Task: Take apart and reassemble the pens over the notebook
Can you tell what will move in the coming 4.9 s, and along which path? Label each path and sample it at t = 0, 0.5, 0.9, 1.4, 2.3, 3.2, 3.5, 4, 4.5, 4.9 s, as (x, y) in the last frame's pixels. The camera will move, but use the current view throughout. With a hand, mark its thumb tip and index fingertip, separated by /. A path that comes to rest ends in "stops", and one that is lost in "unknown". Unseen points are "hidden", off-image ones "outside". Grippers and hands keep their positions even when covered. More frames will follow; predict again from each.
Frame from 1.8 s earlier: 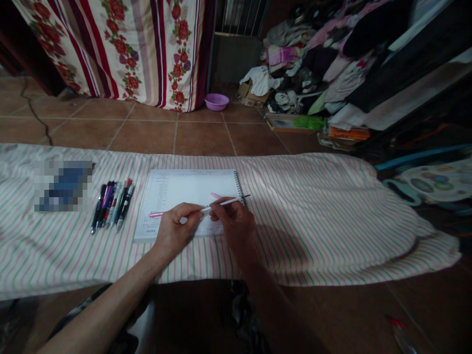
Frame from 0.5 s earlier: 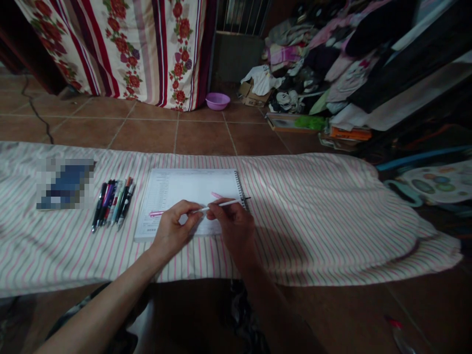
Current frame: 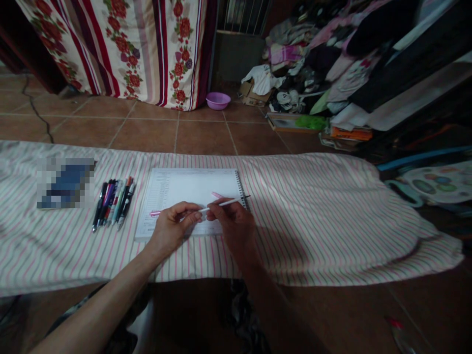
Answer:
left hand: (203, 215)/(202, 212) (202, 216)/(201, 211) (202, 211)/(204, 209) (205, 215)/(200, 211) (198, 208)/(201, 206) (202, 210)/(200, 214) (202, 212)/(200, 211) (195, 202)/(200, 213) (199, 208)/(197, 215) (200, 210)/(198, 211)

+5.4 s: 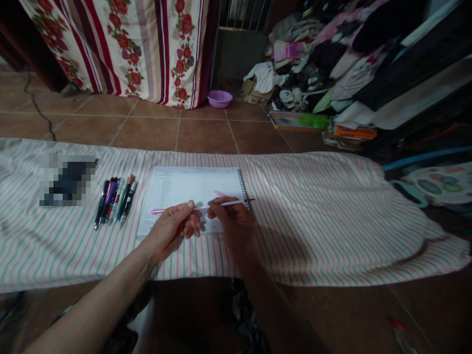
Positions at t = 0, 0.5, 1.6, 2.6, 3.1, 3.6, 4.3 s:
white pen ink refill: (227, 204) (225, 204) (226, 203) (218, 200) (220, 200) (219, 201) (214, 204)
pink pen barrel with clip: (158, 211) (158, 211) (158, 211) (172, 209) (181, 207) (184, 208) (187, 210)
left hand: (197, 202)/(201, 217) (200, 207)/(197, 217) (197, 203)/(201, 217) (173, 210)/(176, 207) (181, 209)/(184, 208) (183, 210)/(187, 209) (187, 211)/(192, 210)
right hand: (214, 203)/(215, 204) (210, 204)/(211, 205) (212, 205)/(214, 206) (208, 200)/(208, 200) (211, 199)/(211, 200) (210, 201)/(210, 200) (205, 205)/(204, 206)

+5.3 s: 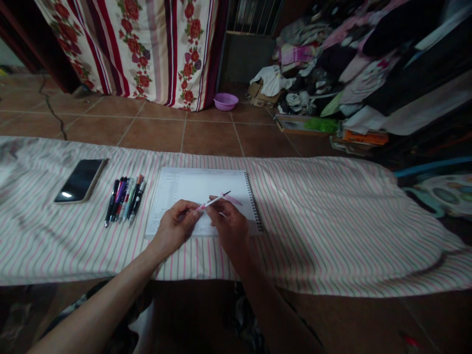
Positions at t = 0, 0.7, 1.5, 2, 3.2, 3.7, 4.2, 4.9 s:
white pen ink refill: (214, 201) (213, 206) (213, 206) (213, 205) (225, 201) (233, 197) stops
pink pen barrel with clip: (197, 210) (197, 210) (197, 211) (197, 210) (191, 211) (184, 206) stops
left hand: (200, 212)/(200, 211) (200, 212)/(200, 212) (199, 212)/(200, 212) (199, 212)/(199, 212) (193, 212)/(195, 211) (183, 209)/(185, 206) (181, 210)/(184, 207) (179, 210)/(182, 208)
right hand: (208, 208)/(209, 201) (217, 205)/(213, 206) (216, 204)/(213, 208) (215, 204)/(212, 204) (232, 196)/(227, 199) (241, 193)/(236, 198) stops

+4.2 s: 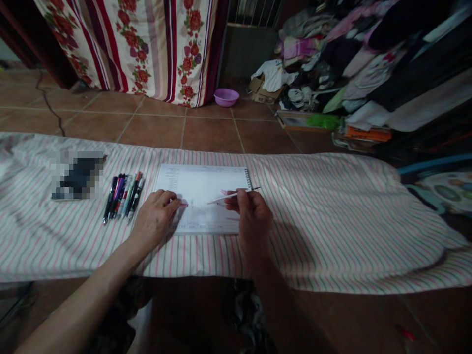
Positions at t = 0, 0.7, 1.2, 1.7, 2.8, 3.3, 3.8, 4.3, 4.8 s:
pink pen barrel with clip: (181, 205) (181, 204) (169, 204) (163, 207) stops
small pink pen clicker: hidden (202, 208) (202, 208) hidden (191, 209) (188, 206) (184, 196) (187, 198) (200, 202)
left hand: (180, 207)/(183, 204) (178, 207)/(181, 204) (183, 212)/(189, 201) (188, 223)/(198, 221) (194, 211)/(196, 209) (194, 207)/(194, 204) (182, 199)/(184, 196) (181, 202)/(186, 199) (201, 208)/(202, 206)

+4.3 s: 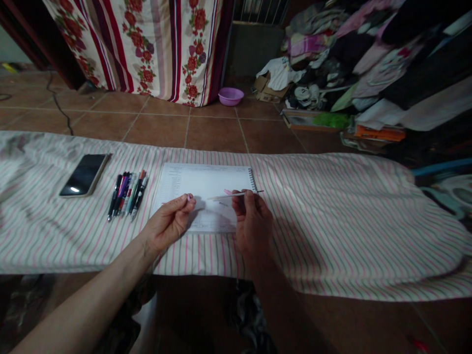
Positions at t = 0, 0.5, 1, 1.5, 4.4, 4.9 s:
small pink pen clicker: (190, 197) (204, 202) (201, 204) (200, 205) (207, 202) (208, 201)
left hand: (184, 201)/(190, 198) (204, 207)/(205, 206) stops
right hand: (247, 189)/(243, 194) (247, 190)/(243, 194) (245, 191)/(239, 195) (244, 189)/(238, 195) (224, 193)/(218, 196) (224, 193)/(218, 197)

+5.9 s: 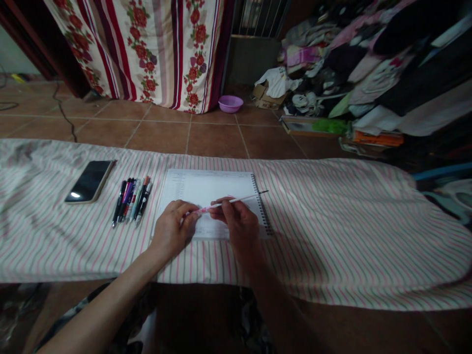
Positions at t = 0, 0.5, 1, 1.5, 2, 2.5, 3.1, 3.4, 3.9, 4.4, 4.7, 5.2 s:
white pen ink refill: (240, 199) (239, 199) (230, 201) (217, 202) (218, 202) (217, 203) (217, 204) (216, 204) (214, 203) (211, 207) (207, 209) (207, 209)
right hand: (224, 200)/(217, 205) (223, 199)/(217, 206) (215, 205)/(209, 210) (207, 210)/(201, 203) (221, 200)/(215, 200) (219, 201)/(213, 201) (219, 201)/(217, 202) (219, 202)/(216, 203) (217, 202)/(218, 201) (213, 205)/(213, 204) (209, 207)/(210, 206) (207, 209)/(208, 208)

